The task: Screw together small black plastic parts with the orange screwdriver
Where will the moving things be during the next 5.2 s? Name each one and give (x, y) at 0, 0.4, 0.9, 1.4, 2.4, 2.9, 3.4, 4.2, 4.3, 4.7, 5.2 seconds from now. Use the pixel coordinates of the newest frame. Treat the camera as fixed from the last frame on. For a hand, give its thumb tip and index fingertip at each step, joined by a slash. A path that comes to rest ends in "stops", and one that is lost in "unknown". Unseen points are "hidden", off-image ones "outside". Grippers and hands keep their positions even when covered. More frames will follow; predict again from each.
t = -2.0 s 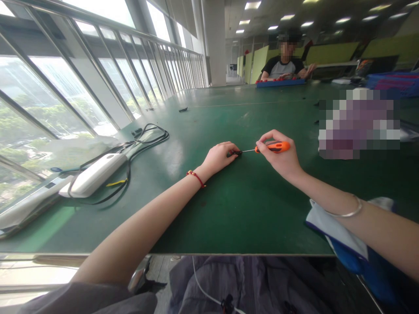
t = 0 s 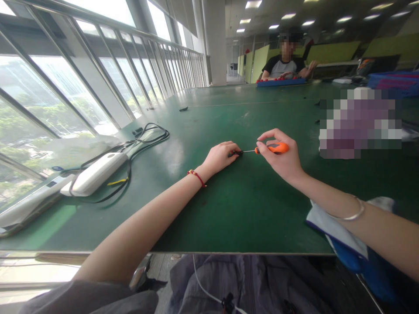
orange screwdriver: (272, 149) (272, 149) (271, 150) (270, 150) (270, 149) (271, 147) (270, 148) (276, 136) (277, 135) (277, 136) (275, 144)
right hand: (258, 145)/(262, 145) (257, 145)/(261, 147) (256, 147)/(260, 149) (256, 147)/(259, 149) (257, 146)/(260, 146) (258, 146)/(261, 145) (258, 147)/(259, 147) (266, 134)/(268, 138) (267, 133)/(269, 137) (267, 135)/(271, 138) (261, 139)/(265, 144)

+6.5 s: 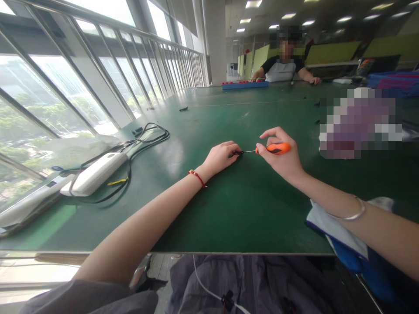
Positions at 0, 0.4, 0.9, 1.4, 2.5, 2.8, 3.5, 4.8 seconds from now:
right hand: (258, 147)/(262, 142) (257, 149)/(262, 136) (256, 150)/(260, 140) (256, 149)/(260, 142) (257, 150)/(261, 137) (256, 149)/(258, 148) stops

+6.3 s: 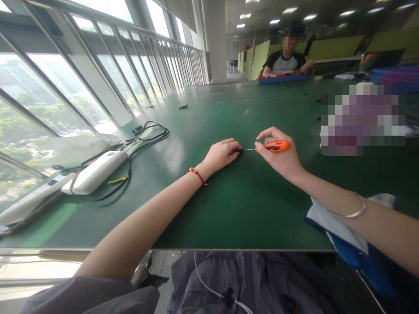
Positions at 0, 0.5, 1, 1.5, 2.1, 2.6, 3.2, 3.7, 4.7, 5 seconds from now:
orange screwdriver: (272, 147) (272, 146) (271, 148) (270, 144) (272, 149) (262, 149) (261, 150) (258, 151) (259, 152) (258, 154)
left hand: (236, 154)/(241, 152) (237, 154)/(241, 152) (237, 154)/(241, 152) (236, 154)/(241, 152) (236, 153)/(241, 152) (242, 152)/(245, 150) (247, 153)/(248, 150) (244, 151)/(244, 148) (226, 150)/(228, 149) (231, 152)/(235, 149)
right hand: (256, 146)/(259, 143) (257, 145)/(261, 142) (256, 146)/(259, 146) (258, 146)/(260, 141) (257, 146)/(258, 140) (250, 154)/(249, 151) (252, 155)/(251, 152) (253, 156)/(250, 153) (251, 159)/(251, 153) (251, 160)/(251, 157)

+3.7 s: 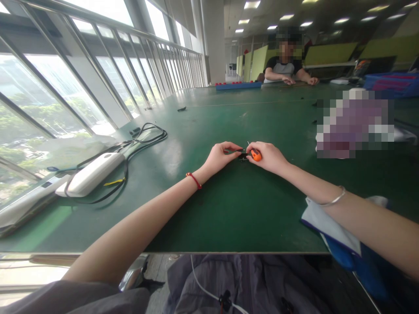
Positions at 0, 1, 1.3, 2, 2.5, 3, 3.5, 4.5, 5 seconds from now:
left hand: (241, 153)/(241, 150) (224, 152)/(226, 151) (229, 155)/(232, 152) (237, 159)/(237, 161) (240, 157)/(240, 159) (241, 156)/(240, 152) (237, 155)/(237, 156) (225, 154)/(226, 154) (225, 154)/(225, 155)

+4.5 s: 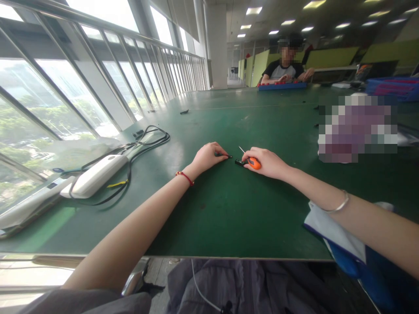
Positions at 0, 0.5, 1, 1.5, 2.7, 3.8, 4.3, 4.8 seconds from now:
orange screwdriver: (253, 161) (251, 154) (251, 153) (250, 155) (256, 150) (254, 156) stops
small black plastic part: (240, 163) (240, 162) (240, 162) (238, 158) (240, 162) (154, 154) stops
left hand: (227, 157)/(228, 157) (227, 157)/(227, 158) (236, 160)/(234, 161) (238, 160)/(235, 161) (239, 163)/(238, 162) (156, 154)/(151, 153) (150, 153)/(146, 151) (151, 155)/(147, 152)
right hand: (247, 166)/(245, 162) (245, 159)/(242, 156) (240, 157)/(238, 153) (240, 160)/(237, 156) (245, 153)/(245, 154) (245, 159)/(244, 160) stops

